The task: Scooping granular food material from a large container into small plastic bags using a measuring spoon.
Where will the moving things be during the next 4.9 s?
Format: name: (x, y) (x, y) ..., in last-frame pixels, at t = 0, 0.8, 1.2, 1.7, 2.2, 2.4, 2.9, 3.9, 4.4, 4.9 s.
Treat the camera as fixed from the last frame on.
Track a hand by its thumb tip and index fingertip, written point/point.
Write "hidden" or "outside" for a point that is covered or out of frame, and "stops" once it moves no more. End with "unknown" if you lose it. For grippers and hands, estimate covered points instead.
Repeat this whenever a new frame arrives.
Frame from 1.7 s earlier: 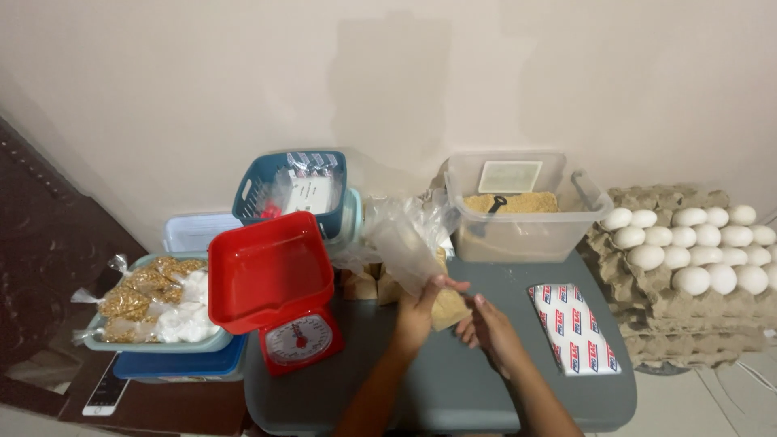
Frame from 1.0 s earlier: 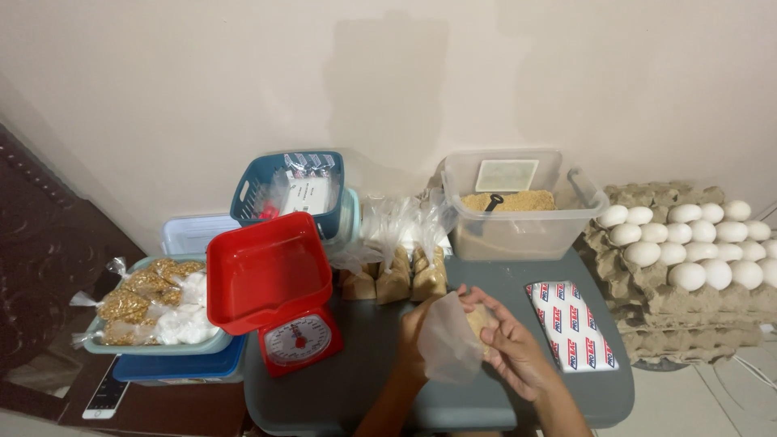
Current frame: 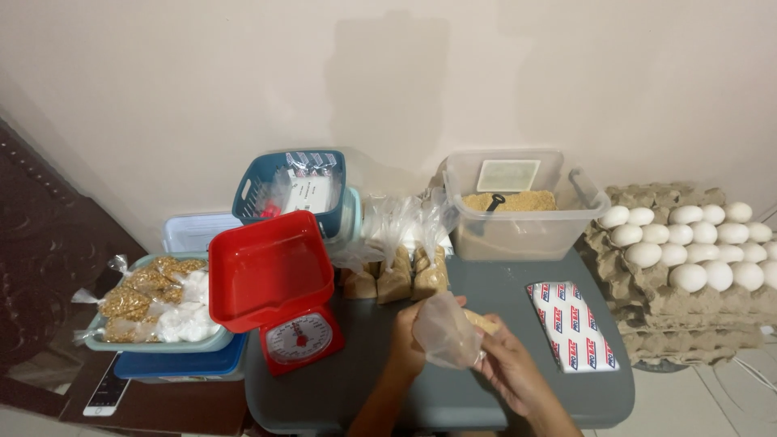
small plastic bag of brown sugar: (461, 330) (459, 343) (456, 332) (454, 342) (460, 364) (460, 365) (500, 351) (460, 333) (440, 303) (438, 297)
left hand: (452, 319)/(459, 303) (448, 322)/(458, 305) (457, 325)/(450, 310) (444, 335)/(451, 333) (452, 324)/(451, 327) (453, 324)/(450, 330) (482, 342)/(483, 343) (441, 331)/(440, 337) (435, 314)/(440, 317) (423, 303)/(440, 297)
right hand: (477, 329)/(472, 327) (462, 362)/(468, 338) (467, 311)/(458, 309) (460, 345)/(458, 341) (445, 372)/(451, 370) (446, 374)/(449, 373) (478, 345)/(474, 334) (452, 330)/(457, 332) (444, 324)/(445, 325) (459, 308)/(454, 304)

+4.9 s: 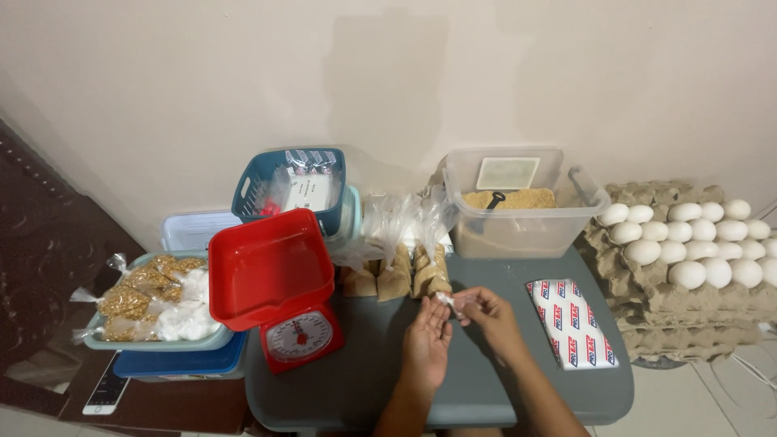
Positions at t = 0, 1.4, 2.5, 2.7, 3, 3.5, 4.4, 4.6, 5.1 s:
small plastic bag of brown sugar: (439, 294) (446, 296) (449, 300) (452, 309) (448, 317) (448, 318) (446, 320) (446, 320) (450, 326)
left hand: (424, 300)/(441, 294) (438, 309)/(454, 299) (448, 313)/(450, 305) (453, 310)/(449, 305) (444, 299)/(444, 298) (442, 291)/(441, 289) (445, 284)/(446, 285) stops
right hand: (461, 305)/(455, 301) (458, 307)/(462, 306) (463, 307)/(464, 307) (462, 306)/(464, 309) (460, 306)/(462, 307) (455, 304)/(448, 293) (447, 305)/(447, 316) (447, 306)/(443, 311) (451, 305)/(442, 305)

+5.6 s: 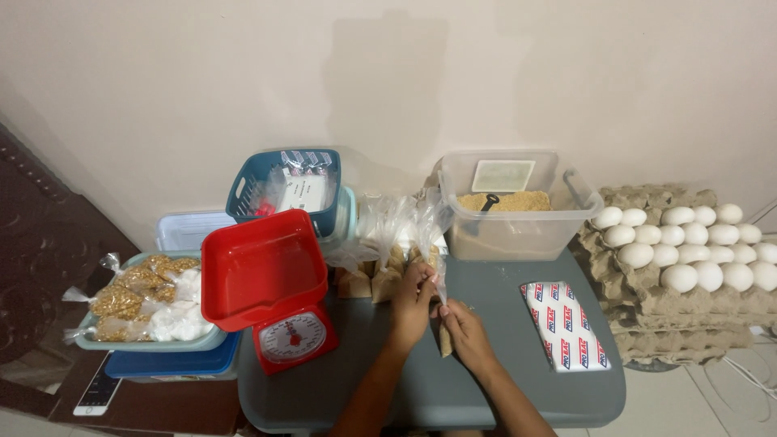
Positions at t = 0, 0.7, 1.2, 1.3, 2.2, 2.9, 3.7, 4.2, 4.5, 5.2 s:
small plastic bag of brown sugar: (443, 328) (441, 328) (440, 312) (439, 313) (435, 315) (434, 314) (438, 305) (435, 305) (432, 312) (432, 316)
left hand: (432, 277)/(434, 278) (438, 270)/(441, 271) (431, 262)/(434, 264) (427, 262)/(430, 261) (428, 303)/(433, 299) (432, 303)/(430, 301) (443, 317)/(433, 295) (435, 311)/(430, 295) (437, 304)/(433, 295) (434, 300)/(436, 299)
right hand: (444, 307)/(433, 319) (444, 306)/(437, 318) (435, 317)/(434, 303) (432, 322)/(432, 303) (436, 313)/(434, 302) (426, 329)/(431, 307) (441, 313)/(443, 296) (435, 323)/(437, 306) (429, 330)/(431, 314) (425, 332)/(427, 316)

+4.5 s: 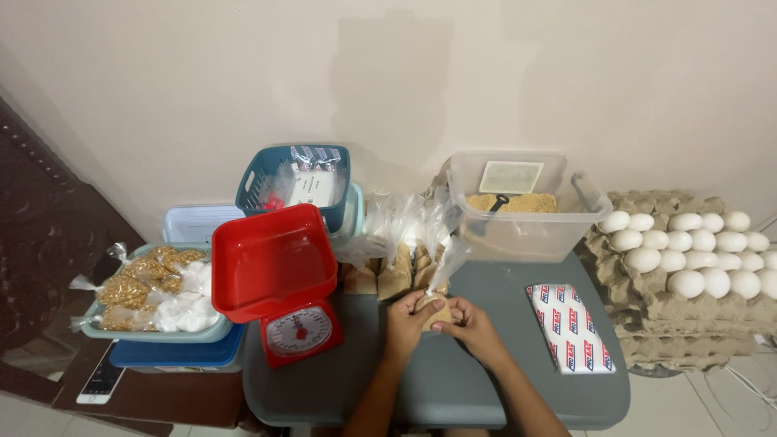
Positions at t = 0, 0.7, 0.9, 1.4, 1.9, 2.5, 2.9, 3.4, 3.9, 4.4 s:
small plastic bag of brown sugar: (436, 310) (436, 313) (436, 313) (433, 313) (389, 277) (373, 268) (369, 268) (367, 269) (365, 292) (365, 292)
left hand: (442, 302)/(438, 293) (439, 297)/(441, 296) (438, 295)/(440, 295) (432, 296)/(424, 281) (378, 274)/(378, 267) (365, 263)/(361, 263) (366, 255)/(367, 256) (366, 259)/(362, 261) (474, 328)/(467, 314) (449, 262)/(477, 267)
right hand: (433, 326)/(435, 311) (429, 329)/(431, 313) (430, 329)/(432, 314) (429, 329)/(432, 315) (429, 331)/(428, 304) (430, 328)/(428, 307) (438, 317)/(434, 305) (464, 296)/(455, 294) (518, 266)/(500, 264) (457, 276)/(449, 276)

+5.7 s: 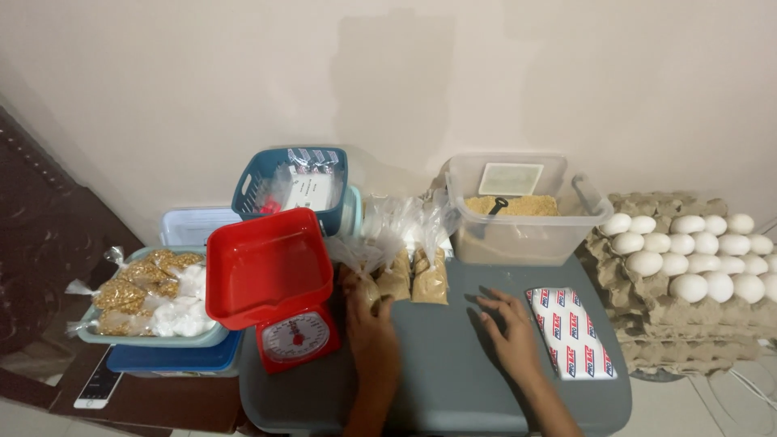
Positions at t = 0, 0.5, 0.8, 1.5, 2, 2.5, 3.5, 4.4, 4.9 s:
left hand: (384, 315)/(391, 299) (368, 316)/(374, 295) (366, 312)/(375, 295) (487, 329)/(495, 318) (539, 301)/(541, 300) (552, 297)/(554, 293) (555, 294)/(553, 298) (571, 284)/(555, 285) (570, 268)/(564, 273)
right hand: (483, 315)/(477, 301) (478, 320)/(473, 306) (478, 321)/(472, 307) (550, 329)/(559, 314) (546, 343)/(565, 321) (546, 343)/(566, 323) (558, 334)/(583, 313) (543, 310)/(566, 284) (549, 303)/(563, 308)

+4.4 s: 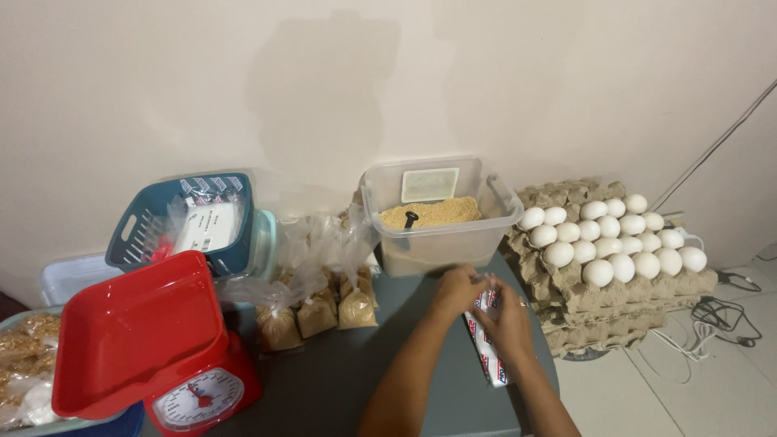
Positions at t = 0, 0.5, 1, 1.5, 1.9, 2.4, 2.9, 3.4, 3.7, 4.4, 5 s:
empty clear plastic bag: hidden (490, 284) (479, 254) (406, 354) (399, 362) (396, 365) (397, 368) (370, 343) (382, 306) (375, 311) (385, 311)
left hand: (493, 280)/(481, 282) (491, 264)/(486, 270) (479, 216)/(479, 209) (377, 270)/(377, 277) (368, 304)/(359, 299) (352, 307)/(348, 312) (344, 311)/(349, 310) (310, 312)/(324, 305) (352, 331)/(356, 336) (374, 344)/(369, 350) (360, 337)/(365, 332)
right hand: (472, 309)/(491, 280) (477, 302)/(491, 303) (481, 299)/(489, 298) (471, 275)/(450, 272) (382, 305)/(381, 307) (376, 308)/(374, 307) (363, 336)/(366, 315) (380, 336)/(376, 333) (408, 280)/(405, 275) (385, 351)/(381, 342) (375, 339)/(379, 323)

